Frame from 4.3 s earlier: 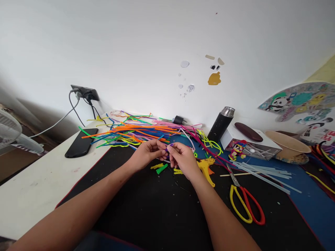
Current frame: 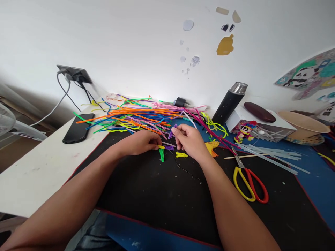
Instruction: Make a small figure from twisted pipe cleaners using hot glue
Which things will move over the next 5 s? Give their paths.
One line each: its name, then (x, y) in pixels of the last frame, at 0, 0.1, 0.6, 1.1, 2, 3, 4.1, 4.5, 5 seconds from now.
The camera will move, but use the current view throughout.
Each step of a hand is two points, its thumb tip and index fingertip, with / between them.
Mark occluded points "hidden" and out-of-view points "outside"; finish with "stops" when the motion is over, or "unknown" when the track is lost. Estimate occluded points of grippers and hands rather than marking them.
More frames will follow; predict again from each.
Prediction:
yellow hot glue gun: (211, 147) (211, 147) (211, 147) (211, 147) (211, 147) (211, 147) (207, 151) (206, 150) (217, 156)
green folded pipe cleaner piece: (162, 155) (162, 155) (161, 157) (161, 134) (166, 136) (167, 138) (154, 133) (155, 135) (157, 136)
left hand: (159, 147)/(160, 148) (159, 146)/(160, 147) (163, 159)/(165, 159) (165, 133)/(162, 135) (168, 138)/(169, 137) (168, 139)/(170, 140) (163, 137)/(162, 137) (164, 138)/(163, 138) (164, 139)/(162, 139)
right hand: (171, 128)/(175, 136) (170, 128)/(174, 136) (170, 131)/(173, 138) (169, 139)/(172, 144) (168, 129)/(169, 132) (169, 128)/(169, 133) (204, 156)/(212, 151) (207, 158)/(209, 148) (216, 160)/(220, 154)

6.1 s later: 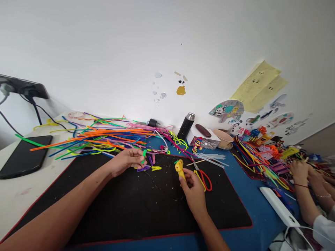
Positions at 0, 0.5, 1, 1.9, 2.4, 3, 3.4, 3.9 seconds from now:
yellow hot glue gun: (180, 169) (177, 173) (175, 175) (175, 175) (175, 175) (178, 176) (179, 175) (182, 165)
long translucent glue stick: hidden hidden hidden hidden (209, 157) (206, 157) (188, 179) (196, 183)
green folded pipe cleaner piece: (143, 156) (144, 157) (145, 157) (148, 173) (141, 185) stops
left hand: (146, 158)/(144, 158) (146, 159)/(144, 159) (147, 160)/(144, 160) (149, 172)/(148, 173) (152, 166)/(151, 165) (176, 176)/(181, 176) (179, 179)/(181, 176) (182, 171)/(185, 167)
right hand: (181, 176)/(182, 170) (179, 180)/(178, 175) (185, 171)/(183, 174) (206, 160)/(206, 158) (207, 161)/(208, 160) (207, 162)/(205, 158) (190, 178)/(186, 175) (187, 174)/(188, 179)

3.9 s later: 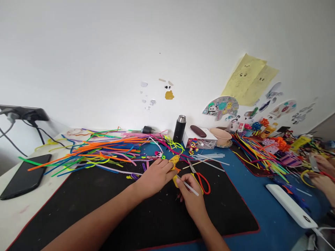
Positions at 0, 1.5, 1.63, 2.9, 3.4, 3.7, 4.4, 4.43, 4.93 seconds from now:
yellow hot glue gun: (175, 169) (132, 146) (127, 147) (134, 149) stops
long translucent glue stick: (188, 187) (159, 144) (158, 150) (166, 149) (168, 156) (169, 158) stops
left hand: (173, 175)/(177, 171) (138, 151)/(137, 159) (137, 151)/(134, 160) (142, 156)/(136, 165) (141, 157)/(135, 164) (141, 158)/(135, 165) (141, 160)/(136, 167) stops
right hand: (177, 178)/(181, 184) (160, 140)/(155, 145) (160, 142)/(154, 150) (167, 142)/(159, 149) (156, 147)/(151, 151) (156, 148)/(154, 158) (159, 147)/(156, 160) stops

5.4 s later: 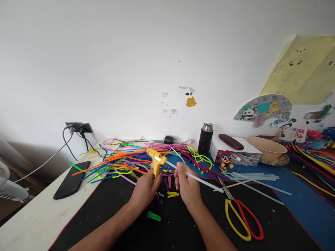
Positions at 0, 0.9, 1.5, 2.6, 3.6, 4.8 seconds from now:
yellow hot glue gun: (157, 160) (158, 162) (154, 157) (162, 164) (160, 162) (167, 168)
long translucent glue stick: (194, 177) (196, 180) (193, 179) (200, 186) (194, 187) (210, 193)
left hand: (161, 173)/(158, 179) (163, 176)/(159, 183) (156, 171)/(154, 171) (164, 179)/(161, 178) (159, 174)/(157, 177) (170, 196)/(171, 190)
right hand: (179, 162)/(176, 177) (180, 163)/(178, 180) (177, 164)/(171, 178) (178, 165)/(176, 185) (174, 168)/(166, 184) (160, 173)/(158, 175)

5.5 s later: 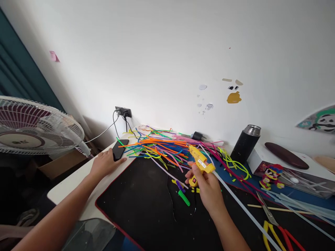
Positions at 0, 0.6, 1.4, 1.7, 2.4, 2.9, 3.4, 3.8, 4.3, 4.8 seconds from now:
yellow hot glue gun: (200, 164) (195, 164) (189, 167) (188, 168) (189, 167) (200, 165) (196, 167) (197, 165) (205, 162) (202, 164)
long translucent glue stick: (241, 205) (235, 204) (226, 205) (224, 205) (225, 205) (236, 194) (229, 191) (233, 195) (241, 197) (233, 191)
black smartphone: (120, 149) (116, 154) (117, 153) (117, 153) (116, 158) (112, 158) stops
left hand: (125, 157)/(113, 151) (116, 161)/(111, 155) (123, 153)/(116, 151) (123, 152)/(116, 151) (118, 154)/(115, 150) (106, 158)/(109, 160) (113, 152)/(115, 151) (118, 148)/(120, 147) (169, 157)/(174, 155) (168, 152)/(170, 153)
right hand: (193, 165)/(188, 165) (188, 168)/(184, 168) (183, 171)/(182, 179) (181, 172)/(183, 181) (182, 172)/(181, 175) (195, 165)/(187, 167) (191, 167)/(184, 168) (192, 166)/(185, 167) (199, 165)/(190, 163) (196, 164)/(187, 165)

